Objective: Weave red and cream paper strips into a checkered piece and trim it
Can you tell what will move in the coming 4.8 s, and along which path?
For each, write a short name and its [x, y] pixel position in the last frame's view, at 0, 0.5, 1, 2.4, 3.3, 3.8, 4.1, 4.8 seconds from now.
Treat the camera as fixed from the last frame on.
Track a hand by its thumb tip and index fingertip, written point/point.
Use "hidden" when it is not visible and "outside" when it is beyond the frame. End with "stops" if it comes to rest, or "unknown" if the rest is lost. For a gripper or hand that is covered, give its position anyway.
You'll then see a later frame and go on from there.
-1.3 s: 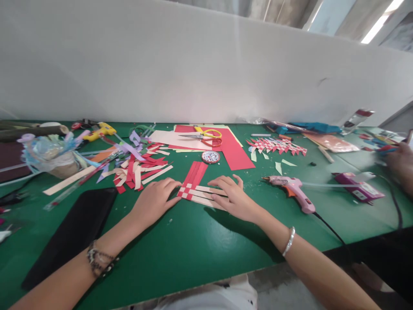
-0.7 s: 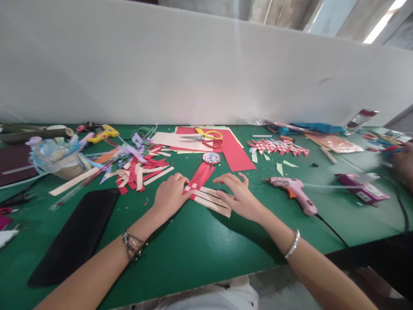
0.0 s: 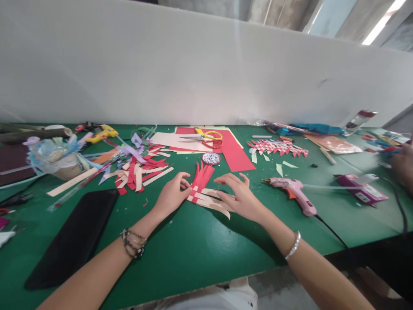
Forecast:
red and cream woven paper piece: [199, 192] [192, 188] [192, 188] [189, 183] [188, 182] [189, 185] [181, 193] [198, 208]
left hand: [192, 188]/[191, 178] [182, 184]/[180, 173] [179, 185]/[177, 173] [185, 188]/[185, 192] [181, 183]/[179, 191] [183, 178]/[180, 185] [176, 184]/[171, 196] [196, 197]/[195, 196]
right hand: [218, 191]/[215, 187] [217, 184]/[214, 180] [194, 185]/[197, 192] [196, 181]/[196, 187] [191, 184]/[192, 189] [194, 192]/[197, 199] [232, 171]/[219, 182] [214, 195]/[212, 186]

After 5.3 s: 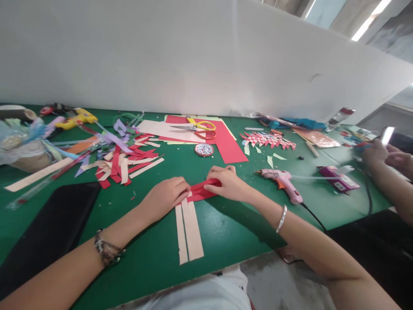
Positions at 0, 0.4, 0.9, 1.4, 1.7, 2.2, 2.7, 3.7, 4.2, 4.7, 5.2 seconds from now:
left hand: [189, 191]/[189, 196] [187, 193]/[191, 189] [190, 184]/[183, 188] [185, 177]/[182, 194] [182, 179]/[184, 190] [181, 181]/[182, 194] [182, 182]/[184, 193] [182, 183]/[184, 192] [184, 186]/[182, 198] stops
right hand: [204, 185]/[208, 187] [206, 182]/[212, 185] [191, 176]/[195, 183] [240, 175]/[238, 178] [291, 186]/[298, 187] [288, 187]/[292, 185] [213, 191]/[207, 184] [213, 186]/[218, 193] [215, 185]/[212, 182] [203, 222]/[195, 197] [220, 214]/[213, 192]

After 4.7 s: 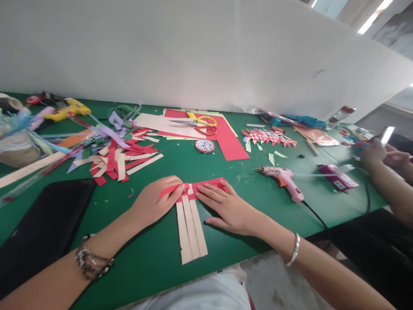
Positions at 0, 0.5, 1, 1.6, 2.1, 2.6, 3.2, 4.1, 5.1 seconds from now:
pink hot glue gun: [284, 177] [284, 177] [283, 174] [282, 161] [222, 169] [220, 170] [232, 168] [257, 168] [274, 173]
left hand: [185, 185]/[182, 197] [184, 184]/[183, 196] [180, 182]/[180, 193] [177, 178]/[182, 192] [175, 176]/[175, 196] [176, 176]/[175, 196] [176, 176]/[177, 194] [177, 176]/[177, 195] [179, 180]/[179, 194]
right hand: [204, 221]/[195, 195] [221, 213]/[214, 190] [292, 187]/[295, 190] [274, 179]/[278, 174] [224, 185]/[231, 173] [227, 182]/[228, 172] [240, 180]/[240, 171] [262, 181]/[265, 172] [187, 176]/[188, 162]

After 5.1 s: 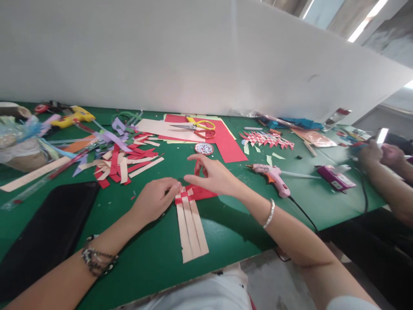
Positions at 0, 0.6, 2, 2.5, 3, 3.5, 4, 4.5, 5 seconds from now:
left hand: [180, 182]/[180, 195] [185, 192]/[185, 196] [190, 205]/[186, 199] stops
right hand: [187, 178]/[188, 164] [212, 179]/[208, 176] [219, 179]/[213, 179] [219, 179]/[214, 179] [219, 178]/[215, 179] [227, 168]/[224, 169] [198, 201]/[195, 192] [195, 203]/[194, 190] [199, 199]/[199, 190]

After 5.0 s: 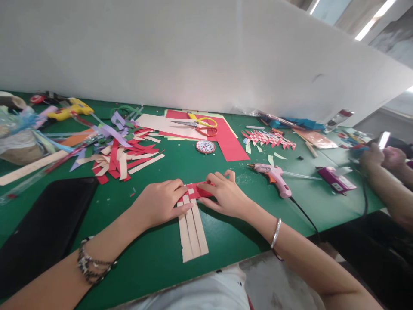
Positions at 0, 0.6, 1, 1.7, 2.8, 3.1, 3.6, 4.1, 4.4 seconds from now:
left hand: [191, 202]/[185, 192] [191, 201]/[186, 192] [191, 200]/[186, 193] [191, 200]/[185, 193] [191, 200]/[188, 191] [190, 202]/[187, 191] [193, 202]/[186, 192] [193, 186]/[184, 194] [186, 187]/[177, 201]
right hand: [199, 198]/[200, 188] [208, 190]/[207, 187] [214, 187]/[212, 186] [223, 183]/[222, 185] [223, 194]/[219, 189] [221, 190]/[219, 191] [224, 182]/[223, 187] [224, 177]/[215, 177] [275, 182]/[281, 179]

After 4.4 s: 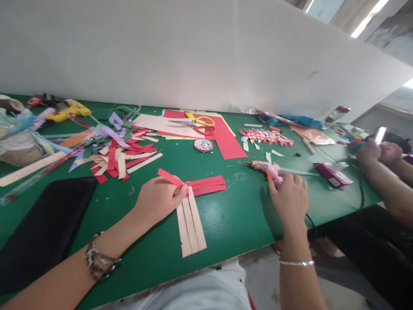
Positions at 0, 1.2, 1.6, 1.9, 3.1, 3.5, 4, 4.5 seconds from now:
pink hot glue gun: [272, 171] [225, 178] [220, 178] [223, 177] [253, 176] [259, 175] [273, 162] [269, 168]
left hand: [184, 185]/[175, 198] [176, 185]/[179, 190] [177, 185]/[180, 190] [177, 185]/[179, 191] [177, 185]/[180, 190] [177, 185]/[179, 191] [177, 185]/[179, 191] [186, 196]/[179, 198]
right hand: [273, 178]/[279, 175] [226, 194]/[232, 180] [226, 192]/[228, 182] [232, 189]/[232, 180] [260, 190]/[261, 180] [267, 190]/[267, 181] [269, 174]/[276, 172] [223, 172]/[219, 163]

